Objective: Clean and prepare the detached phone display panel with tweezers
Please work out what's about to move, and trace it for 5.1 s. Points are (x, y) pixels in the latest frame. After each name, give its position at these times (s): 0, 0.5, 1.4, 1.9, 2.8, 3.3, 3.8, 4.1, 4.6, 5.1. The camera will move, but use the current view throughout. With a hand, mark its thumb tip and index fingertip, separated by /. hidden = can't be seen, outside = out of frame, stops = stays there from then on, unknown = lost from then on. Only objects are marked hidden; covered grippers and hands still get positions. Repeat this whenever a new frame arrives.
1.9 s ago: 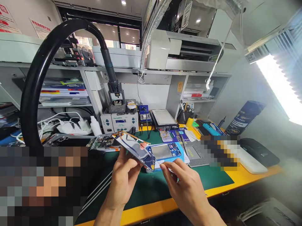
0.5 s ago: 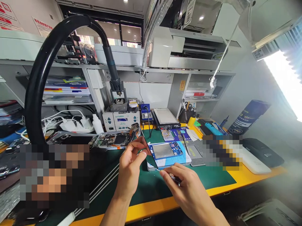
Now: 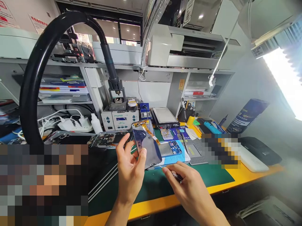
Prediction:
phone display panel with orange flex cable: (147, 144) (137, 152) (129, 168) (129, 170) (125, 174) (122, 173) (121, 173) (121, 174) (123, 172) (125, 170)
curved metal tweezers: (175, 175) (177, 175) (180, 173) (180, 177) (184, 178) (179, 181) (179, 180) (180, 180) (185, 183) (188, 182)
left hand: (146, 148)/(130, 135) (146, 152)/(144, 148) (138, 166)/(129, 158) (137, 163)/(128, 156) (138, 168)/(125, 159) (138, 168)/(125, 158) (136, 165)/(126, 159) (137, 169)/(124, 160) (140, 170)/(125, 159) (143, 168)/(126, 156)
right hand: (165, 169)/(164, 178) (170, 168)/(166, 169) (174, 173)/(172, 172) (180, 176)/(174, 171) (185, 179)/(174, 172) (180, 182)/(168, 173) (179, 183)/(168, 174) (179, 180)/(172, 176) (183, 184)/(175, 176) (185, 181)/(175, 176)

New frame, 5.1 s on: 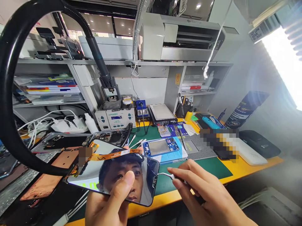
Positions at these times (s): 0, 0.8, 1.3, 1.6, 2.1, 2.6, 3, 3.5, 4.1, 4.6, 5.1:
phone display panel with orange flex cable: (115, 172) (113, 173) (111, 174) (117, 159) (145, 118) (149, 122) (149, 121) (148, 122) (147, 122) (148, 129) (156, 148)
curved metal tweezers: (182, 181) (179, 182) (180, 184) (181, 173) (180, 133) (179, 138) (178, 139) (176, 140) (177, 141) (176, 140) (189, 165)
right hand: (178, 181)/(168, 175) (176, 185)/(168, 180) (171, 183)/(168, 185) (169, 169)/(168, 173) (174, 133)/(173, 136) (174, 137)/(171, 142) (173, 136)/(177, 146) (173, 136)/(177, 146) (174, 138)/(174, 146) (174, 139)/(172, 146) (183, 164)/(182, 173)

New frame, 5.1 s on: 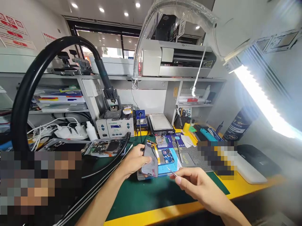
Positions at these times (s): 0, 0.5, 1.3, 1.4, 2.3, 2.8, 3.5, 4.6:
curved metal tweezers: (179, 178) (180, 192) (170, 198) (172, 198) (174, 203) (168, 201) (174, 200) (178, 197)
left hand: (154, 156)/(153, 153) (149, 158)/(146, 154) (152, 182)/(147, 188) (148, 176)/(142, 183) (151, 195)/(152, 199) (141, 193)/(141, 193) (140, 184)/(140, 190) (135, 204)/(143, 194)
right hand: (173, 177)/(173, 187) (169, 188)/(168, 198) (161, 196)/(157, 199) (164, 196)/(160, 199) (165, 202)/(164, 212) (161, 200)/(166, 216) (168, 198)/(164, 201) (173, 196)/(170, 202)

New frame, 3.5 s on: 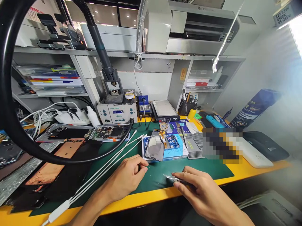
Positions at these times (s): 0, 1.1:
left hand: (147, 167)/(147, 172) (143, 185)/(151, 176)
right hand: (176, 180)/(171, 182) (181, 178)/(177, 183)

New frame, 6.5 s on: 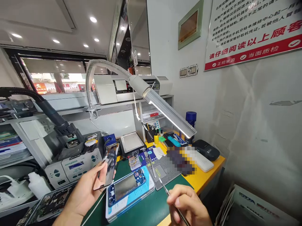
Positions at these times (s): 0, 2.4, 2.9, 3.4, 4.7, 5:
phone display panel with orange flex cable: (107, 166) (66, 171) (71, 170) (74, 170) hidden (83, 173)
curved metal tweezers: (174, 204) (122, 172) (129, 169) (127, 166) (124, 178) (125, 177)
left hand: (107, 165)/(108, 160) (50, 175)/(73, 160) (53, 175)/(78, 163) (59, 173)/(78, 163) unknown
right hand: (169, 191)/(165, 195) (100, 185)/(103, 184) (110, 179)/(114, 181) (102, 189)/(107, 190) (101, 190)/(102, 190) (101, 189)/(101, 192)

